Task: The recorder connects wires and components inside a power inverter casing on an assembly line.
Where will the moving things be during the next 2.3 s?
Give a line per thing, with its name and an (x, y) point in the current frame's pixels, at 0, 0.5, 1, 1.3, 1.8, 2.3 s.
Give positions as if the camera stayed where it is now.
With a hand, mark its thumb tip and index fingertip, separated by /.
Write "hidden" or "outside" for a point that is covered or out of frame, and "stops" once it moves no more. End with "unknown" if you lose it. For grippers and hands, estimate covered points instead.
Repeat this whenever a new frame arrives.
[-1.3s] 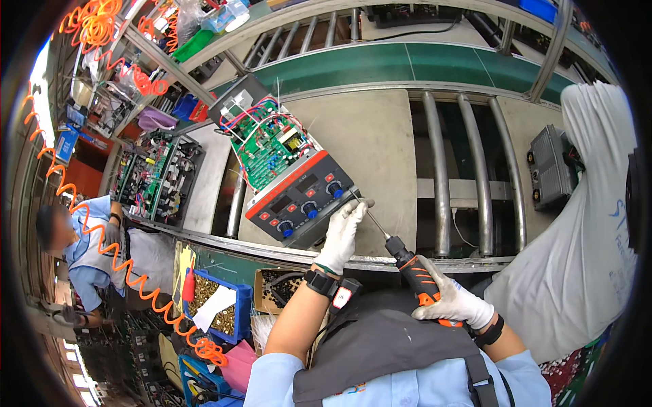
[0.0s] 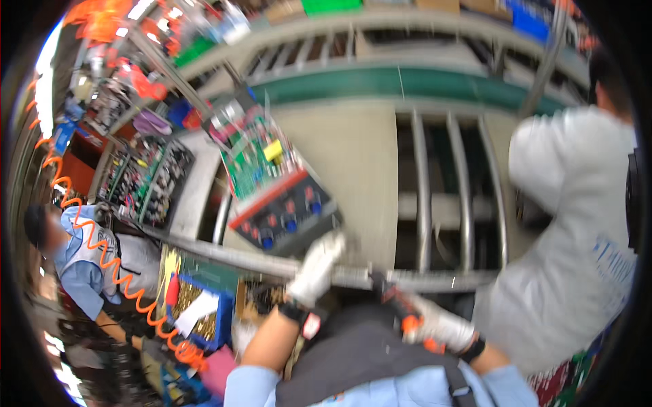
orange and black electric screwdriver: (403, 308) (341, 278) (191, 380) (199, 381) (211, 371) (209, 369)
open power inverter with blue knobs: (269, 178) (269, 178) (269, 178) (269, 178) (269, 178) (260, 167)
left hand: (343, 241)/(353, 237) (370, 334)/(361, 284) (254, 373)/(247, 363) (234, 375)/(232, 372) (239, 373)/(241, 377) (274, 250)/(248, 249)
right hand: (402, 338)/(391, 297) (343, 293)/(360, 232) (315, 364)/(302, 339) (345, 330)/(341, 306) (371, 232)/(372, 198) (325, 227)/(329, 218)

